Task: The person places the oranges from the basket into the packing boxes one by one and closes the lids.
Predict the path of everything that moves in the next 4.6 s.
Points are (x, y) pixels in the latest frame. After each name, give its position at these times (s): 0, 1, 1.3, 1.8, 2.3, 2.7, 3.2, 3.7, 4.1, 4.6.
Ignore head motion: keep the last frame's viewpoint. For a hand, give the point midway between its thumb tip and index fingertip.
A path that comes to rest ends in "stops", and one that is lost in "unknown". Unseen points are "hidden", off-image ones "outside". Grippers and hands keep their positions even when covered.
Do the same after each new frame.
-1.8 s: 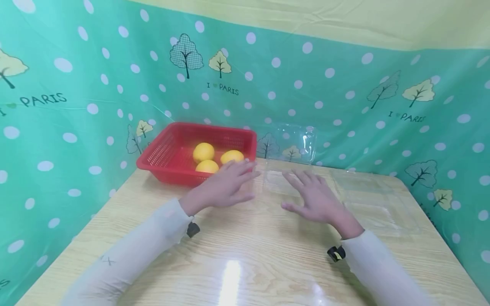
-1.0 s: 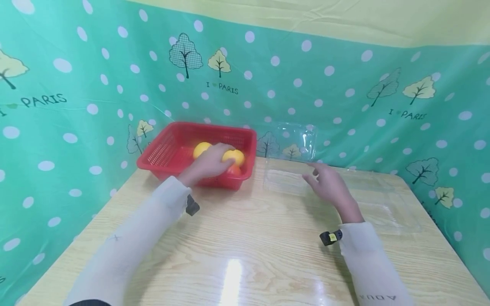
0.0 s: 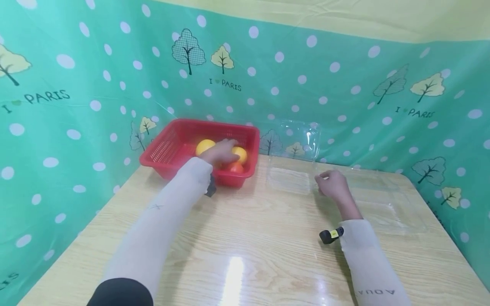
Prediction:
yellow orange: (238, 156) (241, 155) (240, 154) (239, 148) (242, 139) (256, 135) (281, 144) (291, 160) (290, 167) (290, 169)
left hand: (237, 154) (245, 160) (243, 156) (242, 148) (245, 135) (258, 134) (287, 144) (297, 159) (295, 166) (292, 168)

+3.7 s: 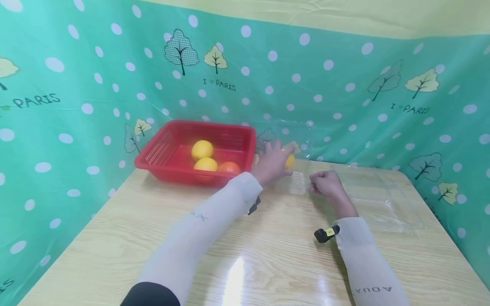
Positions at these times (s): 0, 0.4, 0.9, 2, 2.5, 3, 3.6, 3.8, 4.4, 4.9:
yellow orange: (286, 159) (285, 166) (286, 168) (279, 170) stops
reddish orange: (228, 170) (228, 170) (228, 170) (228, 170) hidden hidden (233, 167) (233, 166) (235, 155) (242, 144)
left hand: (293, 158) (290, 165) (288, 167) (275, 153) (247, 151) (238, 164) (233, 171) (234, 172) (236, 160) (244, 147)

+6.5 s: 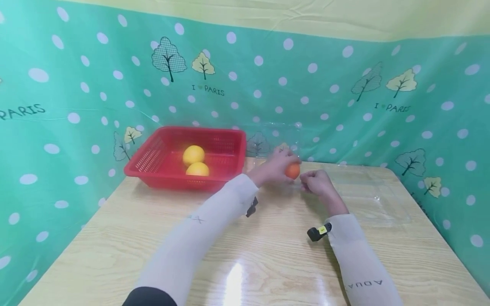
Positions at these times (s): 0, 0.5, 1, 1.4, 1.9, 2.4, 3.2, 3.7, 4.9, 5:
reddish orange: (292, 170) (293, 174) (294, 175) (293, 176) (296, 180) (297, 181) (291, 179) stops
left hand: (296, 173) (300, 175) (299, 173) (297, 175) (299, 177) (300, 180) (291, 158) (271, 139) (256, 143) (256, 143)

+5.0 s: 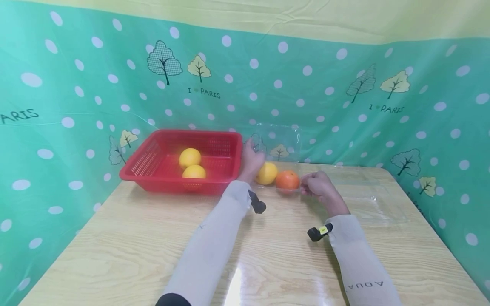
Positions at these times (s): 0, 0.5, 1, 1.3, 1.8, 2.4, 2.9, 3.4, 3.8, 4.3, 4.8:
clear plastic clamshell box: (276, 167) (277, 168) (277, 168) (277, 169) (279, 170) (279, 173) (279, 175) stops
left hand: (253, 145) (256, 138) (256, 134) (256, 135) (256, 145) (257, 160) (257, 171) (256, 179) (256, 183) stops
right hand: (301, 180) (301, 180) (301, 180) (302, 180) (303, 179) (303, 179) (305, 173) (299, 183) (297, 190) stops

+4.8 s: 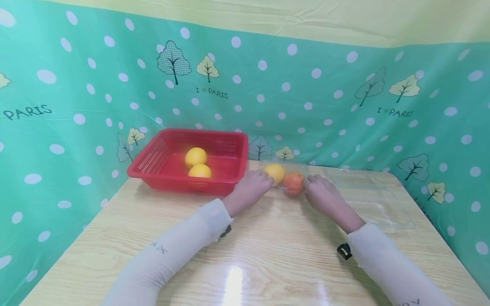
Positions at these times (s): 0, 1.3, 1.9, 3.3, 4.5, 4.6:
yellow orange: (273, 174) (273, 174) (273, 174) (275, 167) stops
reddish orange: (293, 183) (293, 183) (293, 183) (291, 177) (292, 171) (292, 171)
clear plastic clamshell box: (284, 178) (284, 179) (284, 179) (284, 172) (284, 167) (284, 167)
left hand: (263, 187) (263, 188) (265, 189) (272, 176) (271, 170) (272, 170)
right hand: (306, 191) (306, 193) (303, 195) (296, 178) (298, 171) (302, 172)

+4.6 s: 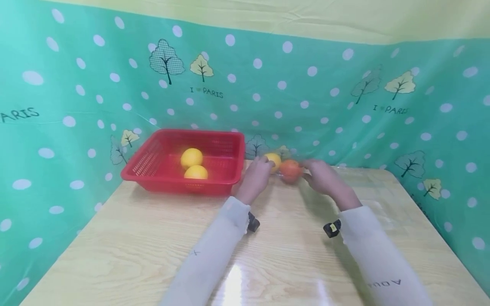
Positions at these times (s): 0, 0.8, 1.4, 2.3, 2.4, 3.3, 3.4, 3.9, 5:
clear plastic clamshell box: (367, 197) (367, 197) (367, 197) (359, 196) (359, 193) (359, 179) (358, 175) (343, 166) (305, 174)
left hand: (269, 170) (268, 170) (267, 169) (268, 170) (268, 169) (268, 170) (268, 170) (268, 170) (261, 156)
right hand: (299, 171) (363, 170) (385, 184) (378, 189) unknown

